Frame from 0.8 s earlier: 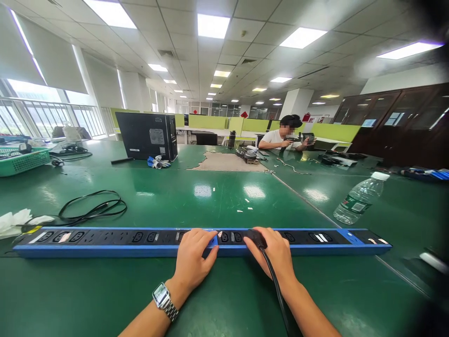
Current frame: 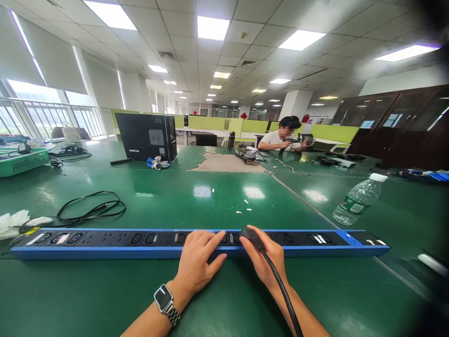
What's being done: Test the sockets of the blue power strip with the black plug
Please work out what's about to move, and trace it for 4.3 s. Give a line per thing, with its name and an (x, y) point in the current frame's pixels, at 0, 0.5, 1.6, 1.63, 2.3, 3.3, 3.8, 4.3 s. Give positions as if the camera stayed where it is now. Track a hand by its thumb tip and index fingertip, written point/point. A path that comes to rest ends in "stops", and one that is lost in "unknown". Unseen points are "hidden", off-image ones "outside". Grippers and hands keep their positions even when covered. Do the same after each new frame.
black power plug with cable: (253, 238) (220, 251) (159, 237) (159, 238) (160, 230) (210, 239) stops
left hand: (223, 253)/(226, 233) (218, 253)/(225, 235) (168, 239)/(166, 228) (168, 240)/(167, 229) (171, 233)/(169, 221) (209, 241)/(212, 231) (207, 243)/(211, 228) (205, 240)/(208, 230)
right hand: (245, 238)/(247, 229) (231, 256)/(217, 243) (249, 234)/(244, 235) (249, 235)/(244, 235) (246, 235)/(242, 236) (245, 236)/(240, 238) (243, 238)/(238, 239) (242, 238)/(237, 241)

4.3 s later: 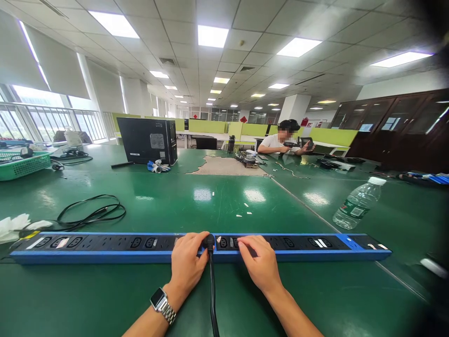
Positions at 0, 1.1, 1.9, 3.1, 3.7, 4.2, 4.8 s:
black power plug with cable: (209, 242) (261, 237) (256, 243) (255, 244) (242, 248) (168, 239) (159, 246)
left hand: (205, 244)/(208, 234) (222, 259)/(224, 252) (217, 257)/(221, 254) (217, 255)/(221, 256) (228, 266)/(225, 240) (176, 239)/(172, 228) (166, 241)/(166, 231)
right hand: (242, 242)/(237, 245) (277, 231)/(260, 231) (250, 240)/(251, 233) (245, 243)/(254, 237) (237, 248)/(241, 238) (235, 249)/(236, 237) (240, 245)/(240, 238)

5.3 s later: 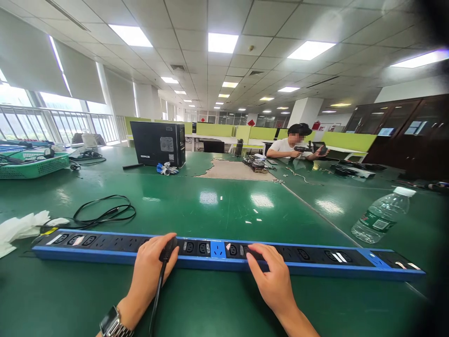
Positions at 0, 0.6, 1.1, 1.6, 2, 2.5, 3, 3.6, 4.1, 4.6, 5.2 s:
black power plug with cable: (168, 249) (173, 250) (183, 246) (215, 248) (213, 248) (218, 250) (223, 253) (269, 242) (270, 249) (267, 251) (240, 254)
left hand: (176, 247)/(176, 236) (178, 248)/(178, 236) (191, 244)/(188, 234) (219, 246)/(218, 237) (216, 249)/(216, 235) (214, 260)/(221, 233) (211, 264)/(222, 233) (223, 260)/(218, 230) (222, 261)/(219, 234) (222, 261)/(220, 235) (229, 265)/(235, 244)
right hand: (251, 254)/(248, 250) (250, 255)/(248, 256) (249, 251)/(247, 254) (250, 251)/(247, 255) (250, 251)/(247, 255) (225, 257)/(221, 238) (224, 252)/(219, 244) (263, 237)/(262, 233) (261, 246)/(260, 241) (258, 249)/(257, 243) (236, 258)/(236, 245)

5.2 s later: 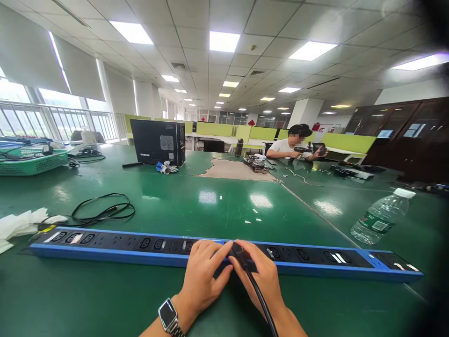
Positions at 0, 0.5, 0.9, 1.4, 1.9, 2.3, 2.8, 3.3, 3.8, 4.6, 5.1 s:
black power plug with cable: (239, 253) (218, 252) (162, 241) (170, 246) (190, 241) (211, 243) (217, 246) (235, 252) (271, 248) (260, 254) (206, 246)
left hand: (228, 264)/(234, 243) (215, 252)/(218, 242) (168, 238)/(166, 231) (176, 245)/(177, 236) (197, 241)/(195, 231) (217, 244)/(217, 237) (219, 247)/(218, 238) (232, 260)/(234, 246) (222, 254)/(225, 249) (232, 265)/(233, 242) (203, 245)/(205, 235)
right hand: (235, 257)/(235, 244) (239, 260)/(230, 247) (256, 244)/(252, 238) (254, 244)/(251, 240) (253, 244)/(248, 244) (253, 244)/(248, 245) (244, 250)/(240, 247) (241, 251)/(237, 244) (263, 242)/(261, 241) (252, 248)/(253, 243) (231, 264)/(235, 246)

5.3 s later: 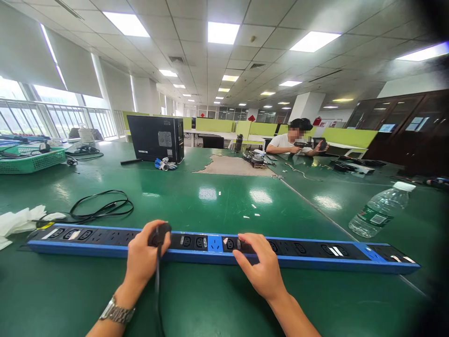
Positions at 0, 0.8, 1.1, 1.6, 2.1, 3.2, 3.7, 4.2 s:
black power plug with cable: (161, 233) (166, 242) (166, 234) (213, 240) (215, 242) (268, 243) (263, 245) (249, 246)
left hand: (171, 233)/(168, 224) (174, 243)/(178, 232) (176, 237)/(176, 225) (215, 243)/(218, 232) (213, 242)/(215, 231) (221, 251)/(226, 242) (216, 248)/(221, 238) (226, 256)/(227, 235)
right hand: (237, 250)/(238, 239) (238, 246)/(234, 249) (238, 244)/(235, 248) (239, 243)/(236, 247) (233, 248)/(231, 243) (259, 238)/(258, 235) (253, 242)/(254, 236) (244, 243)/(246, 234)

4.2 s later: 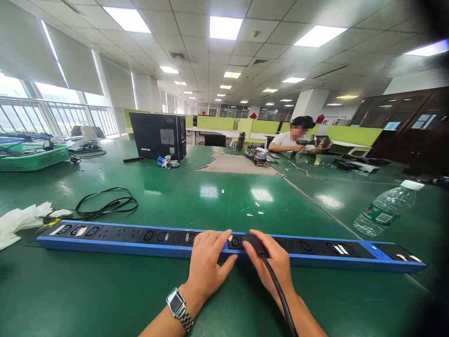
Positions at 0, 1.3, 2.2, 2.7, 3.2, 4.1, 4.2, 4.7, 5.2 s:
black power plug with cable: (255, 243) (221, 241) (172, 226) (169, 236) (170, 238) (215, 236) (215, 236) (219, 240) (221, 241)
left hand: (231, 253)/(232, 233) (216, 244)/(224, 232) (181, 227)/(177, 219) (176, 237)/(177, 227) (178, 239)/(179, 230) (218, 238)/(218, 228) (218, 239)/(219, 229) (219, 243)/(223, 232) (213, 250)/(220, 224)
right hand: (250, 241)/(251, 232) (246, 241)/(243, 242) (247, 241)/(244, 248) (245, 240)/(243, 248) (247, 240)/(244, 248) (246, 239)/(243, 247) (246, 240)/(243, 247) (247, 240)/(243, 246) (226, 249)/(223, 234)

